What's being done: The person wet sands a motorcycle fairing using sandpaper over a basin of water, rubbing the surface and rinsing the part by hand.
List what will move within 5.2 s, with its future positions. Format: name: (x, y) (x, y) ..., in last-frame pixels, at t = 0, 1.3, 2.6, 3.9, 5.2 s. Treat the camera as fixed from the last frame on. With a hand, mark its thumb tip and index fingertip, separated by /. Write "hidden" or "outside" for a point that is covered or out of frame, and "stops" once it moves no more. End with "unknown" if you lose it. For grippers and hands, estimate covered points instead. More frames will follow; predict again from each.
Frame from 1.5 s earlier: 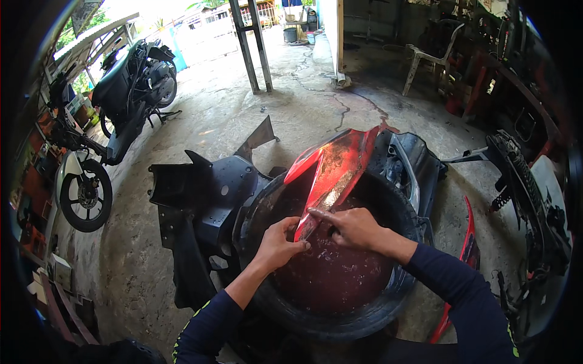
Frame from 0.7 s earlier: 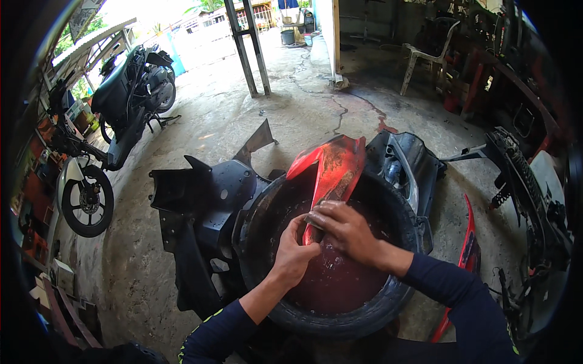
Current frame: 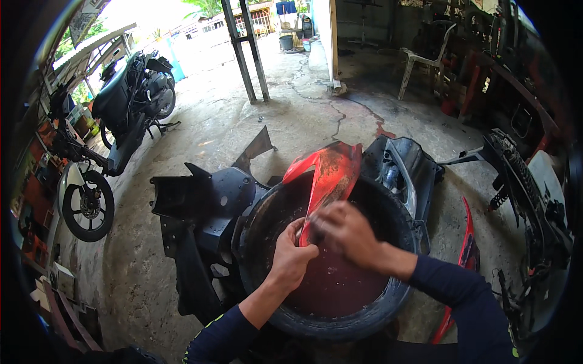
small dark piece of sandpaper: (314, 223) (308, 231) (309, 234) (313, 229) (314, 226)
left hand: (318, 246)/(311, 216) (316, 255)/(310, 219) (315, 257)/(310, 219) (313, 256)/(310, 216) (311, 262)/(310, 214)
right hand: (325, 233)/(315, 216) (321, 248)/(306, 230) (320, 255)/(305, 236) (324, 245)/(309, 226) (328, 237)/(316, 214)

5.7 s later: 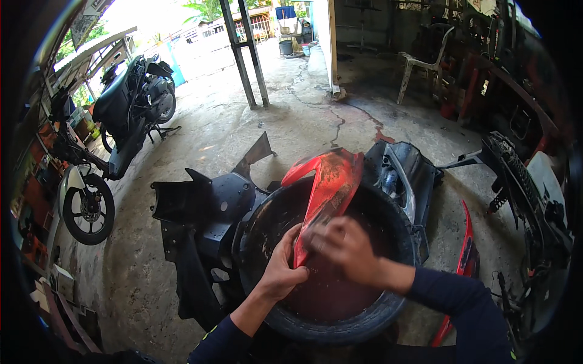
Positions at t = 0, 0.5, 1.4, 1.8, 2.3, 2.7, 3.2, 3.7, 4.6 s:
small dark piece of sandpaper: (312, 237) (315, 231) (311, 228) (310, 227) (310, 225) (335, 233) (357, 240) (326, 209) (312, 212)
left hand: (308, 272)/(310, 226) (304, 260)/(308, 213) (303, 274)/(309, 225) (306, 271)/(306, 229) (307, 271)/(307, 231) (312, 227)/(319, 234) (307, 222)/(311, 227) (310, 221)/(314, 230) (304, 219)/(307, 234)
right hand: (326, 251)/(310, 232) (319, 256)/(303, 237) (330, 231)/(319, 212) (313, 256)/(302, 241) (312, 246)/(308, 237) (366, 220)/(365, 221) (357, 226)/(351, 229) (330, 202)/(322, 197) (318, 211)/(310, 207)

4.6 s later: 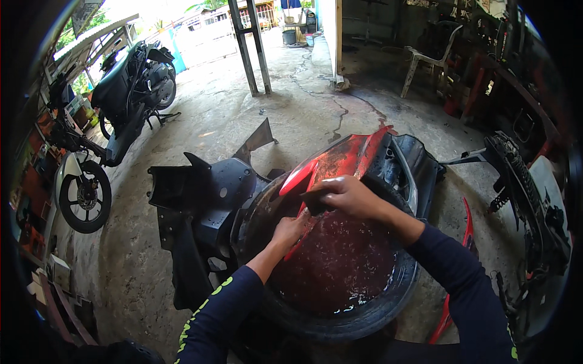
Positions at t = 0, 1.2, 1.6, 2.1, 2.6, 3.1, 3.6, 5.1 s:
red scuffed motorcycle fairing: (334, 169) (327, 183) (325, 188) (329, 188) (326, 184) stops
small dark piece of sandpaper: (316, 201) (342, 186) (338, 202) (346, 192) (342, 192) (334, 206) (323, 218) hidden
left hand: (306, 208)/(308, 224) (319, 236)/(310, 225) (319, 238)/(312, 228) (323, 245)/(319, 231) (319, 242)/(315, 228) (316, 238)/(312, 226) (313, 242)/(311, 228) (312, 242)/(307, 224)
right hand: (323, 200)/(314, 195) (342, 214)/(331, 195) (342, 223)/(333, 205) (347, 211)/(341, 192) (345, 207)/(339, 190) (339, 219)/(333, 202) (326, 238)/(317, 221) (347, 228)/(337, 186)

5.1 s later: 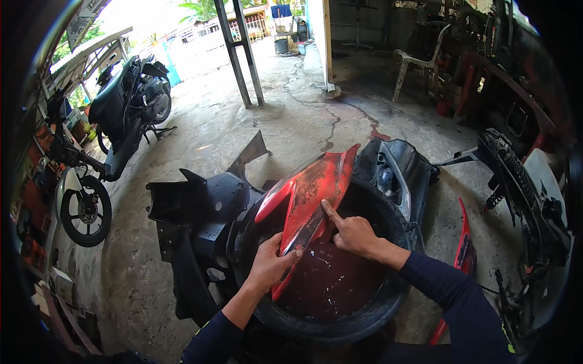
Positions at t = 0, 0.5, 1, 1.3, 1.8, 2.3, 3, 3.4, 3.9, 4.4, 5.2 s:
red scuffed motorcycle fairing: (312, 193) (314, 193) (313, 193) (315, 193) (312, 196) (312, 195) (312, 195) (324, 197) (319, 186) (316, 193) (295, 190)
small dark piece of sandpaper: hidden (320, 268) hidden hidden hidden hidden hidden (349, 229) (351, 229) (358, 222) hidden
left hand: (303, 250)/(299, 234) (303, 248)/(300, 233) (304, 251)/(299, 236) (304, 253)/(299, 235) (299, 260)/(299, 232) (298, 263)/(298, 233) (295, 244)/(298, 235) (311, 246)/(314, 248) (322, 228)/(328, 237) (315, 244)/(310, 242) (288, 198)/(258, 195)
right hand: (338, 235)/(326, 196) (325, 268)/(301, 236) (336, 236)/(316, 205) (336, 235)/(320, 200) (315, 271)/(288, 244) (334, 233)/(310, 205) (326, 241)/(315, 227) (336, 203)/(331, 208) (333, 212)/(328, 209) (338, 208)/(328, 201) (338, 196)/(331, 191)

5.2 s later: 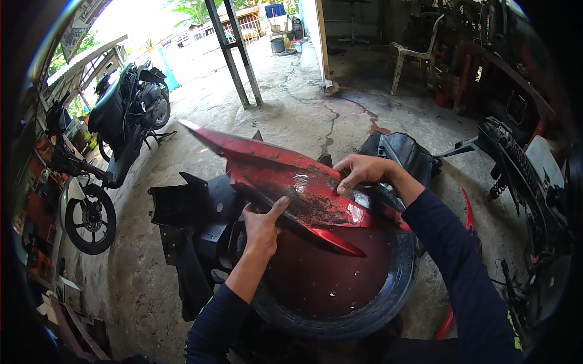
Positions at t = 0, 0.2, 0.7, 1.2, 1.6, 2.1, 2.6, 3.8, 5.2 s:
red scuffed motorcycle fairing: (293, 188) (287, 190) (274, 193) (270, 203) (274, 222) (283, 228) (302, 238) (313, 250) (315, 247)
left hand: (286, 196)/(257, 195) (278, 202)/(251, 202) (277, 211)/(259, 202) (265, 219)/(261, 216) (285, 252)/(289, 252) (279, 222)/(259, 195) (291, 222)/(271, 226) (312, 208)/(302, 219) (314, 204)/(302, 217)
right hand: (337, 192)/(330, 187) (329, 188)/(326, 167) (326, 192)/(322, 165) (345, 208)/(331, 159) (357, 212)/(333, 175) (360, 215)/(335, 181) (350, 197)/(349, 183) (352, 205)/(346, 200) (349, 200)/(344, 192)

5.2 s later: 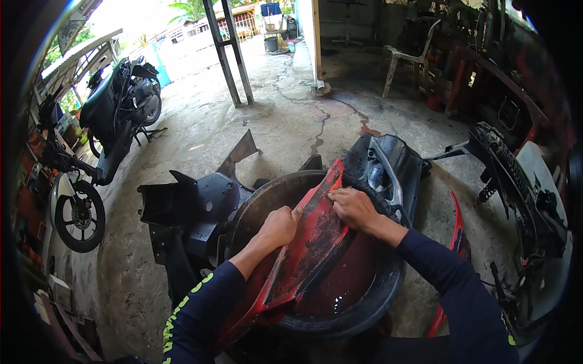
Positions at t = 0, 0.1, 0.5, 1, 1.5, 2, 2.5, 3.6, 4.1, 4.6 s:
red scuffed motorcycle fairing: (302, 248) (297, 252) (300, 252) (294, 254) (290, 254) (295, 254) (298, 248) (295, 249) (289, 253) (285, 252)
small dark piece of sandpaper: (332, 197) hidden hidden hidden hidden hidden (330, 194) hidden hidden (308, 218)
left hand: (300, 206)/(288, 218) (294, 209)/(283, 221) (297, 207)/(286, 218) (294, 208)/(284, 219) (292, 205)/(283, 218) (295, 206)/(285, 218) (293, 204)/(285, 218) (290, 204)/(283, 217) stops
right hand: (335, 202)/(330, 194) (316, 225)/(310, 220) (329, 212)/(330, 211) (320, 218)/(319, 214) (303, 236)/(307, 233) (321, 222)/(327, 219) (329, 200)/(330, 200) (328, 209)/(326, 208) (312, 233)/(310, 228) (299, 235)/(294, 227)

